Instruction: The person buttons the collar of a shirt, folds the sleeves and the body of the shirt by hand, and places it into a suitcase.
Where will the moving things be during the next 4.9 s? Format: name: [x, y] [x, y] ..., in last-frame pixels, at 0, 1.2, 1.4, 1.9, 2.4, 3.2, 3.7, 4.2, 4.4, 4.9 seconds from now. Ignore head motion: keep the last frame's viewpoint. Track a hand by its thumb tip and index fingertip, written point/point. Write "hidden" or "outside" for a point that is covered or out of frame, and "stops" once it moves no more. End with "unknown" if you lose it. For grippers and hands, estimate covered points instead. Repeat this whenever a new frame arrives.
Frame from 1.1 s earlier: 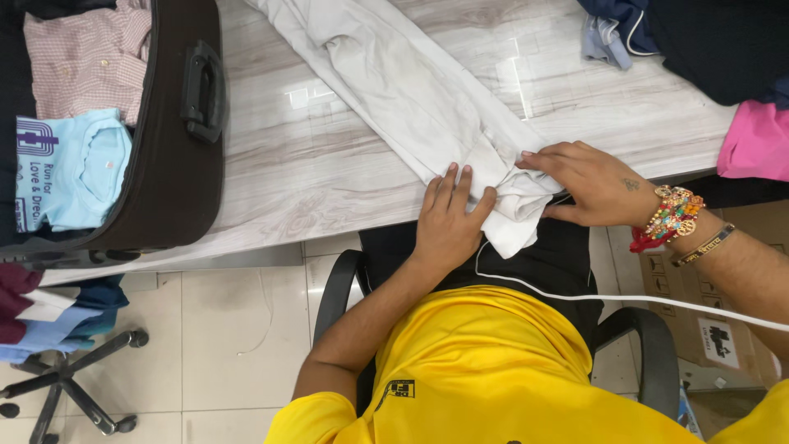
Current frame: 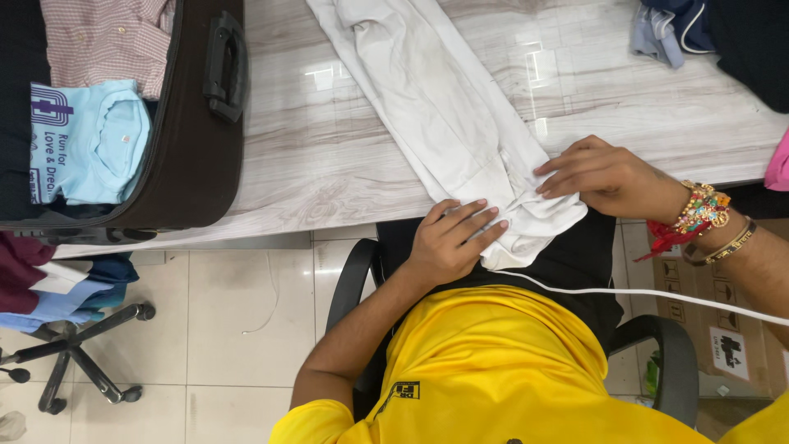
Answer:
white button-up shirt: [450, 123] [417, 75] [415, 76] [458, 123] [474, 141] [473, 131] [479, 127] [484, 138] [487, 94] [461, 59]
left hand: [485, 233]/[500, 221] [452, 213]/[444, 132] [439, 217]/[434, 138] [416, 176]/[414, 167] [423, 107]/[396, 91] [475, 125]/[467, 76] [470, 171]/[466, 118] [440, 200]/[448, 174] [432, 102]/[433, 94] [406, 14]/[409, 34]
right hand: [575, 190]/[547, 196] [507, 178]/[470, 124] [513, 148]/[482, 123] [521, 123]/[525, 95] [498, 61]/[511, 37] [462, 110]/[462, 63] [490, 171]/[482, 112] [550, 181]/[524, 163] [551, 63]/[544, 63] outside

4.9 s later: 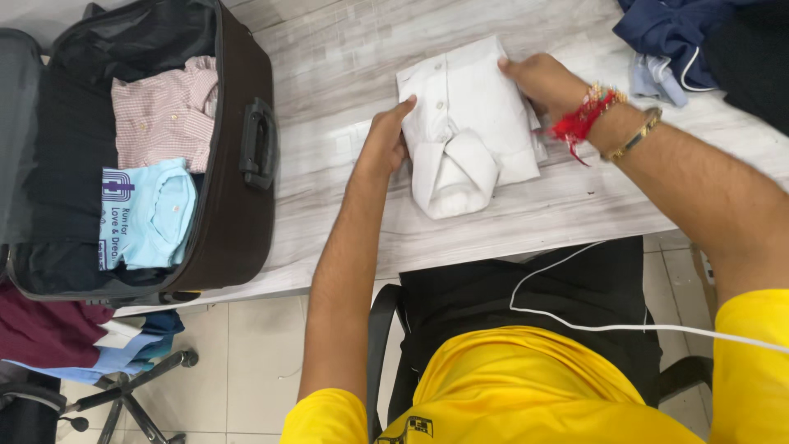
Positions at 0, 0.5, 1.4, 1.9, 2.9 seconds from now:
white button-up shirt: [466, 123] [465, 138] [479, 127] [477, 134] [117, 171]
left hand: [414, 93]/[418, 105] [428, 153]/[433, 160] [422, 132]/[428, 135] [448, 158]/[436, 165] [29, 178]/[41, 154]
right hand: [502, 50]/[508, 68] [497, 129]/[526, 129] [528, 101]/[529, 105] [506, 127]/[536, 121] [82, 120]/[92, 112]

